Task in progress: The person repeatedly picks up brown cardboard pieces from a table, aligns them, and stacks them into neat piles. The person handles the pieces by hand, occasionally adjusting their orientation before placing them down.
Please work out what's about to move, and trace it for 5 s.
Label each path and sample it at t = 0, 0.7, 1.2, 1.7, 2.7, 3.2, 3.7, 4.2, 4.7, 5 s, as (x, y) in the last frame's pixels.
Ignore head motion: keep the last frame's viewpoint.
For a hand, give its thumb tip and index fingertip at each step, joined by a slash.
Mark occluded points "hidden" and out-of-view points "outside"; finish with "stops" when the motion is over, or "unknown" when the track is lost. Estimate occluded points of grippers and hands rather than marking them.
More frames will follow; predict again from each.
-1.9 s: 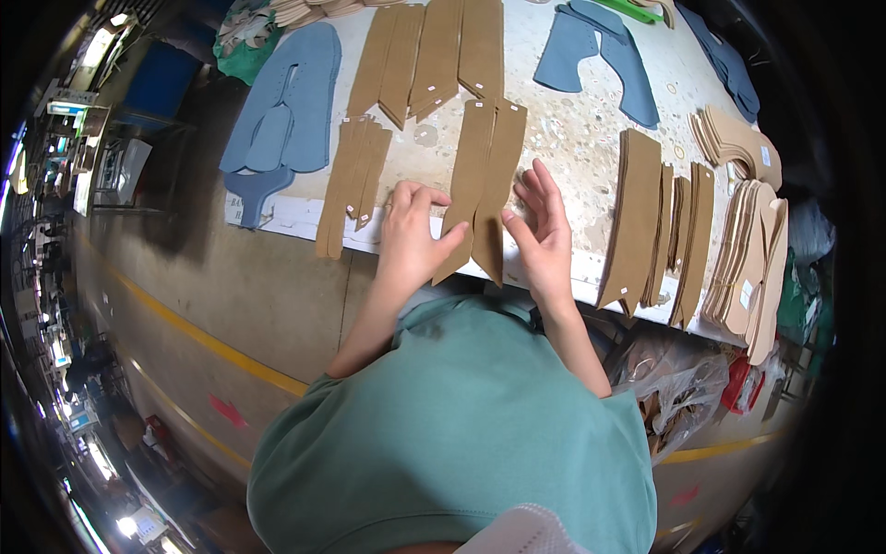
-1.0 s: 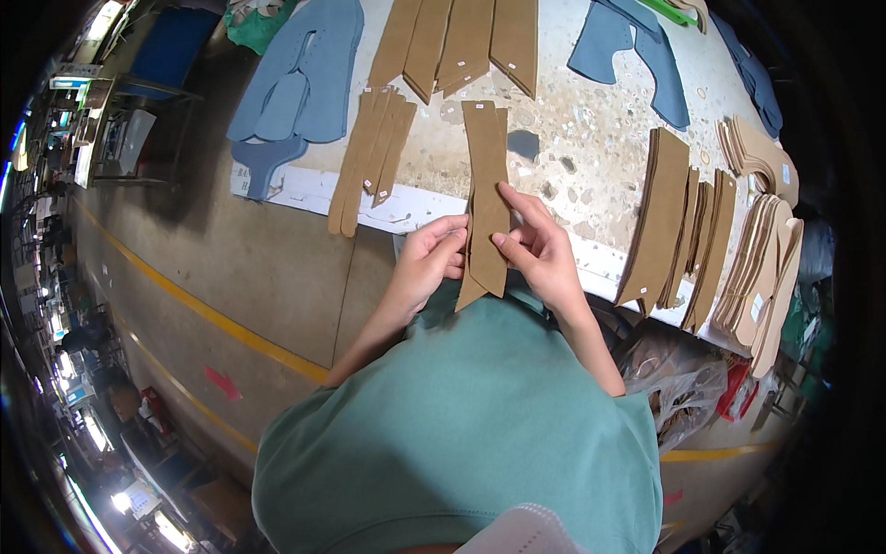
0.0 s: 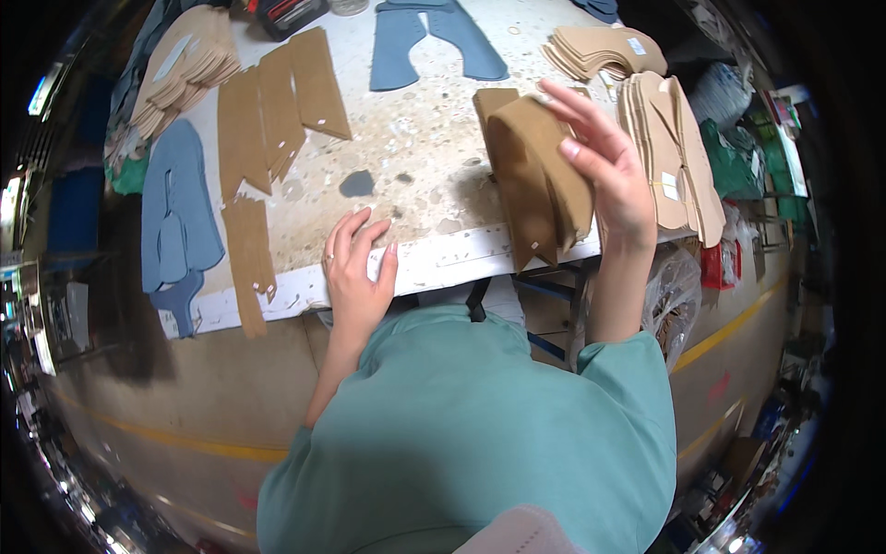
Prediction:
narrow brown pointed strip: (554, 152) (596, 157) stops
wide brown angled piece: (318, 83) (318, 83) (318, 83) (317, 82) (376, 138) (417, 162) (430, 180) (427, 183) (409, 197) (392, 209)
wide brown angled piece: (280, 108) (280, 108) (280, 108) (280, 108) (280, 108) (280, 100) (279, 120) (353, 213) (357, 217) (351, 223)
left hand: (387, 248)/(382, 224) (398, 256)/(393, 226) (393, 257)/(389, 230) (334, 116)/(320, 119) (424, 197)/(416, 192) (287, 150)/(282, 142) (277, 118)/(278, 109) (358, 283)/(346, 262) (361, 248)/(348, 211) (355, 254)/(341, 207)
right hand: (563, 148)/(546, 92) (608, 187)/(611, 151) (598, 216)/(621, 181) (593, 184)/(604, 158) (452, 179)/(444, 151) (452, 197)/(439, 160) (469, 222)/(459, 185) (453, 218)/(443, 175) (440, 228)/(428, 184) (424, 239)/(409, 191)

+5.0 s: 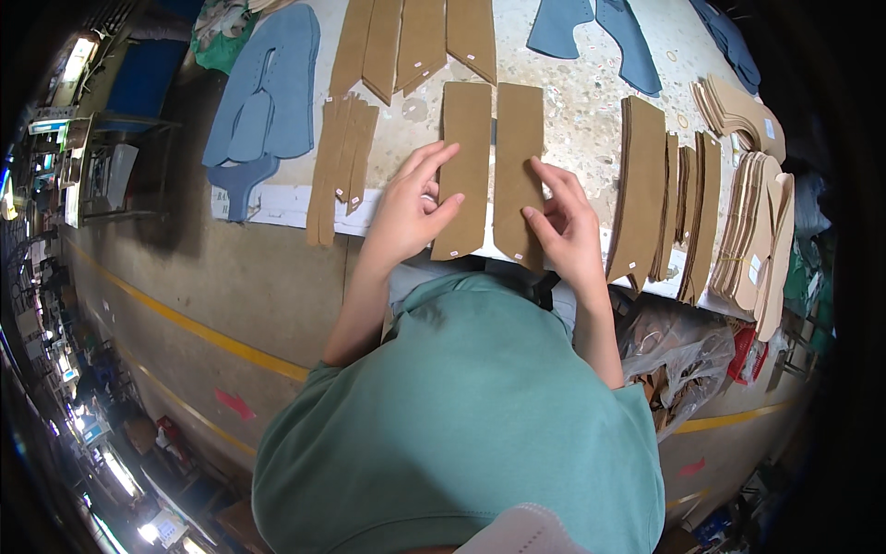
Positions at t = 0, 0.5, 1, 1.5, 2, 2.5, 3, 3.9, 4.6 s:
wide brown angled piece: (518, 170) (501, 177) stops
narrow brown pointed strip: (350, 46) (350, 46) (350, 46) (355, 33) (496, 19) (549, 142) (546, 175) (540, 182) (540, 185)
narrow brown pointed strip: (382, 46) (382, 46) (382, 46) (382, 46) (382, 46) (382, 46) (382, 46) (387, 36) (407, 12)
left hand: (455, 198)/(459, 146) (443, 195)/(444, 142) (338, 58)/(328, 45) (355, 32)/(340, 27) (492, 9)/outside (423, 87)/(414, 83) (460, 141)/(454, 120) (386, 43)/(364, 33) outside
right hand: (529, 212)/(534, 160) (510, 215)/(517, 166) (478, 199)/(478, 161) (517, 188)/(509, 169) (570, 176)/(558, 158) (552, 184)/(561, 148) (552, 229)/(558, 181) (544, 225)/(550, 196) (576, 222)/(571, 202)

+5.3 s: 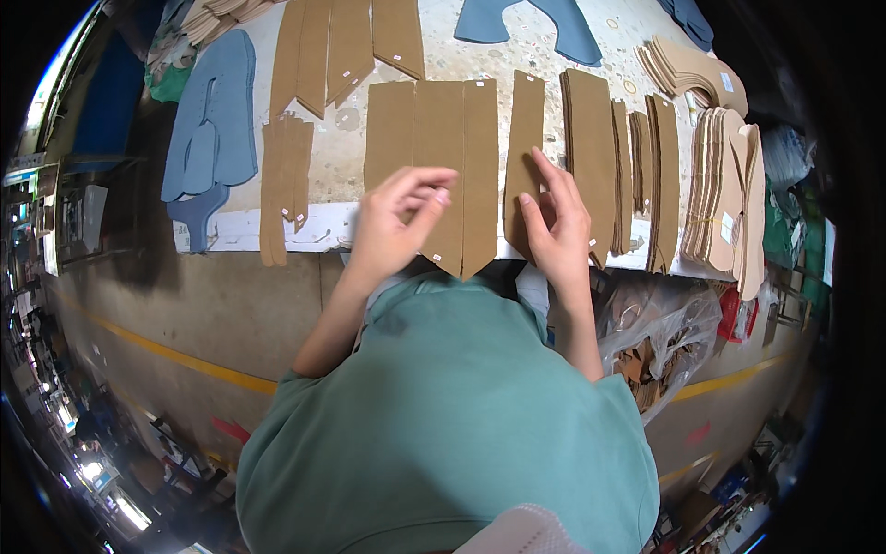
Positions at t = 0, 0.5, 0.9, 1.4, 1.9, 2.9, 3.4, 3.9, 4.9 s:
narrow brown pointed strip: (525, 159) (511, 171) (511, 171) (498, 151) stops
thin brown strap: hidden hidden (269, 192) (269, 192) (260, 196) (240, 207) (443, 184) (443, 153) (443, 151)
left hand: (442, 198)/(450, 176) (382, 180)/(389, 170) (346, 197)/(347, 177) (458, 221)/(453, 157) (283, 157)/(280, 146) (233, 194)/(231, 186) (401, 183)/(397, 183) (322, 150)/(316, 148) (287, 146)/(279, 147)
right hand: (527, 195)/(538, 150) (528, 217)/(533, 174) (529, 225)/(529, 192) (457, 200)/(466, 147) (434, 197)/(432, 147) (511, 187)/(500, 172) (478, 178)/(486, 184) (525, 156)/(539, 162) (526, 181)/(527, 168)

